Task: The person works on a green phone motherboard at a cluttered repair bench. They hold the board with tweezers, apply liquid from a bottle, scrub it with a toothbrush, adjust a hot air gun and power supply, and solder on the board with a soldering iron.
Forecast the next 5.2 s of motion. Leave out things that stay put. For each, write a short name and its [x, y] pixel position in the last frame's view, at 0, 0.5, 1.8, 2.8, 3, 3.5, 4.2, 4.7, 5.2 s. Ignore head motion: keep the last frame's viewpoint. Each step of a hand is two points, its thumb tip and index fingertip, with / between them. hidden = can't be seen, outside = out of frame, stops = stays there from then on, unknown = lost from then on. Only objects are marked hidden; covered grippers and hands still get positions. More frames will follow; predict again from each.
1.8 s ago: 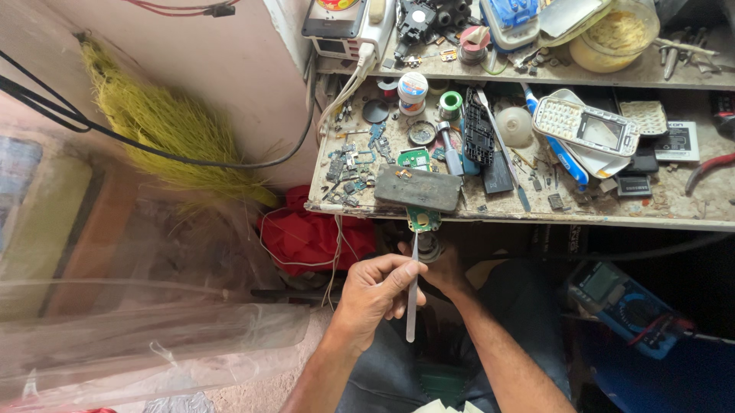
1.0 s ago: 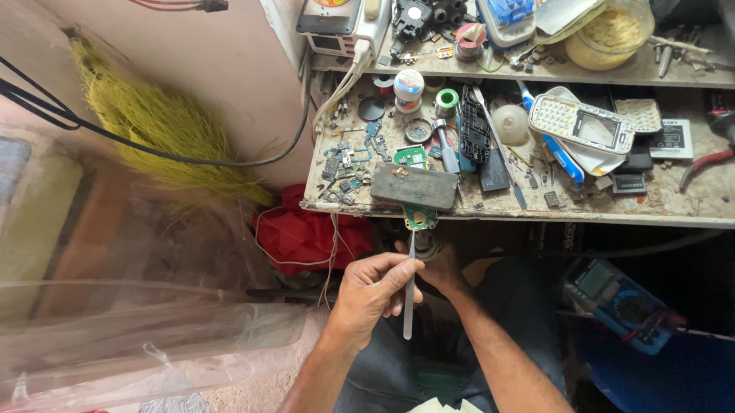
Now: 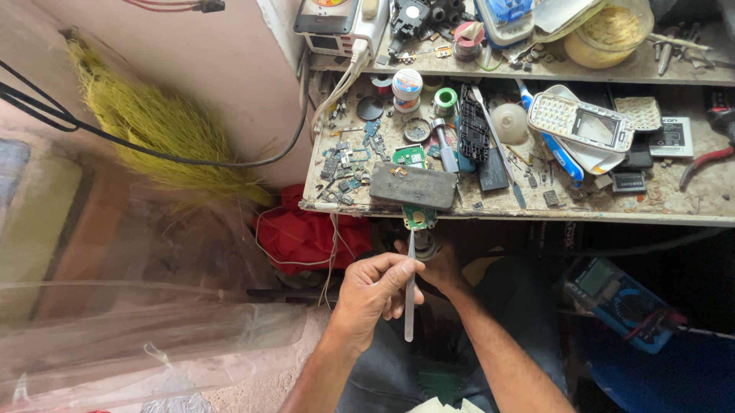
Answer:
metal tweezers: [410, 287] [411, 287] [302, 357] [308, 334] [305, 341] [288, 348] [217, 237] [256, 211] [195, 224]
hot air gun: [424, 244] [424, 244] outside outside stops
left hand: [408, 262]/[419, 269] [409, 264]/[420, 269] [323, 314]/[336, 311] [317, 309]/[328, 305] [318, 310]/[331, 307] [314, 313]/[326, 311] [304, 216]/[293, 225] [300, 221]/[289, 226] [277, 219]/[269, 215]
right hand: [395, 244]/[405, 244] [393, 243]/[404, 243] [684, 27]/outside outside outside outside [710, 237]/[702, 229] [724, 278]/[724, 268] [631, 273]/[644, 260]

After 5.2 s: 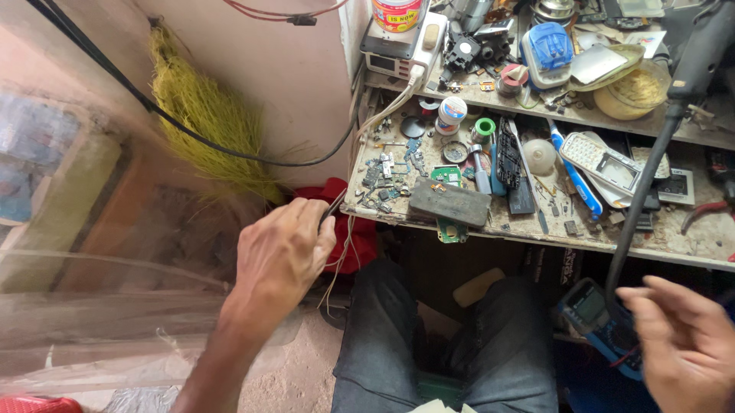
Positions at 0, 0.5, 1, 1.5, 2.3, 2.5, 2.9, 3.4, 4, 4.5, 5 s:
metal tweezers: [327, 213] [359, 253] hidden hidden [394, 166] stops
grey rectangular block: [449, 203] [446, 203] [539, 186] [567, 228] [564, 223] [565, 221] [564, 220] [558, 208] stops
green phone motherboard: [451, 224] [451, 224] [451, 224] [451, 224] [455, 229] [463, 226] [469, 187] [427, 218] [419, 245] [409, 249] [386, 237]
left hand: [329, 218]/[320, 213] [361, 259]/[362, 244] [376, 209]/[386, 187] [397, 178]/[401, 173] [454, 233]/[459, 213] [461, 214]/[473, 207] [462, 209]/[491, 173] [427, 246]/[435, 202] [421, 266]/[420, 217] [416, 268]/[406, 219] [386, 256]/[382, 204]
right hand: [640, 302]/[652, 292] [452, 224]/[458, 185] [537, 208]/[564, 177] [560, 239]/[590, 224] [559, 237]/[589, 224] [559, 237]/[590, 223] [560, 236]/[589, 223] [548, 217]/[579, 215] [546, 226]/[563, 216] [611, 183]/[629, 165] outside

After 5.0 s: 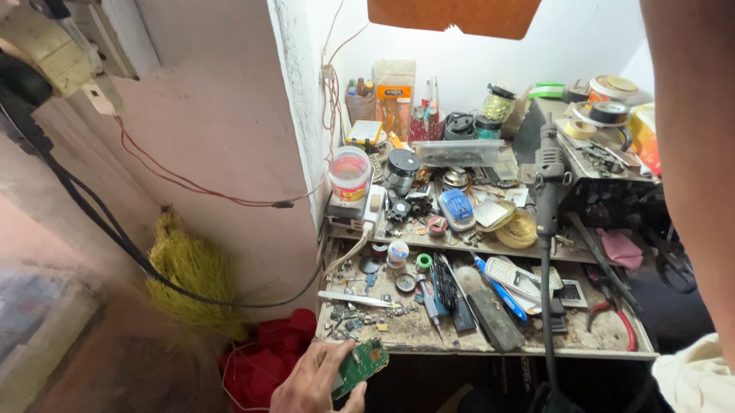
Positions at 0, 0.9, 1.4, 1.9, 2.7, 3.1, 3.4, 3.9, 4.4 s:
green phone motherboard: [357, 367] [352, 380] [348, 369] [347, 388] [383, 400] [387, 403] stops
clear spray bottle: hidden hidden hidden [573, 270] outside outside outside outside outside
left hand: [359, 386]/[351, 336] [348, 398]/[342, 350] [350, 390]/[338, 346] [351, 407]/[336, 362] outside/[372, 376] outside/[375, 378] outside/[375, 378] stops
right hand: [536, 53]/[552, 44] [510, 62]/[537, 24] unknown

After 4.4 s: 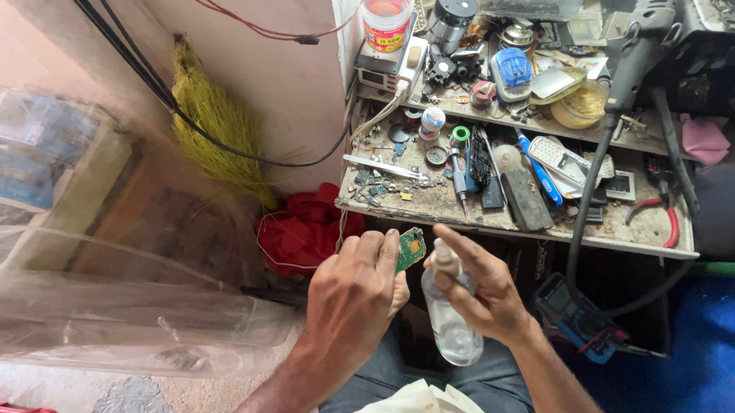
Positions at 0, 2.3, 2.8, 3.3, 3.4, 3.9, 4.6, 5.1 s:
green phone motherboard: [403, 252] [387, 220] [376, 226] [384, 225] [383, 227] [389, 235] [389, 234] [394, 240]
clear spray bottle: [451, 307] outside hidden hidden hidden hidden hidden hidden
blue and white toothbrush: [537, 168] [537, 168] [537, 168] [537, 168] [537, 168] [537, 165] [568, 181] [434, 248]
left hand: [398, 275]/[393, 229] [377, 231]/[374, 196] [371, 243]/[367, 198] [381, 240]/[376, 201] [383, 243]/[376, 205] [390, 250]/[381, 213] [390, 248]/[380, 213] [395, 256]/[386, 221]
right hand: [442, 279]/[438, 232] outside unknown

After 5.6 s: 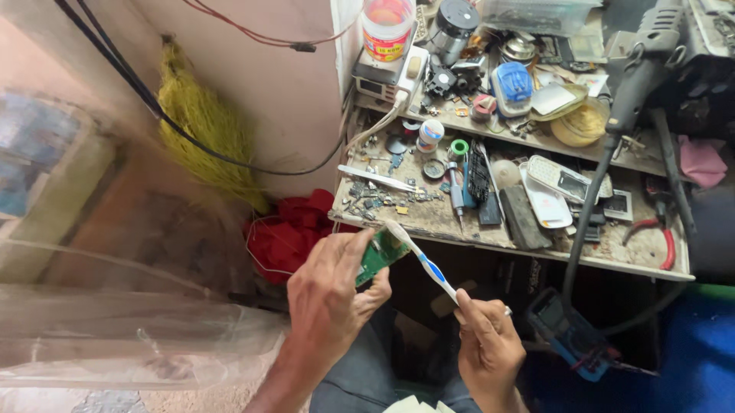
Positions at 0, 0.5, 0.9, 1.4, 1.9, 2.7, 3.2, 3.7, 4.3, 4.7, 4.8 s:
green phone motherboard: [378, 256] [385, 260] [382, 260] [357, 247] [373, 254] [370, 254] [368, 250] [350, 246] [387, 226] [407, 212] [408, 212]
blue and white toothbrush: [431, 268] [427, 259] [460, 269] [457, 286] [422, 279] [442, 274] [451, 269] [470, 266] [547, 217] [521, 186] [518, 184]
left hand: [376, 265]/[364, 226] [383, 275]/[374, 235] [379, 274]/[373, 232] [363, 262]/[356, 221] [375, 268]/[368, 226] [374, 266]/[363, 227] [370, 262]/[363, 221] [354, 259]/[349, 219] [387, 243]/[386, 206] [410, 227]/[415, 192] [408, 228]/[416, 192]
right hand: [466, 324]/[466, 304] [474, 308]/[468, 286] [504, 302]/[503, 278] [493, 321]/[493, 299] [467, 312]/[466, 289] [472, 314]/[471, 290] [488, 306]/[487, 284] [501, 303]/[500, 280] [561, 271]/[570, 253] [531, 221]/[538, 211] [527, 220]/[534, 206]

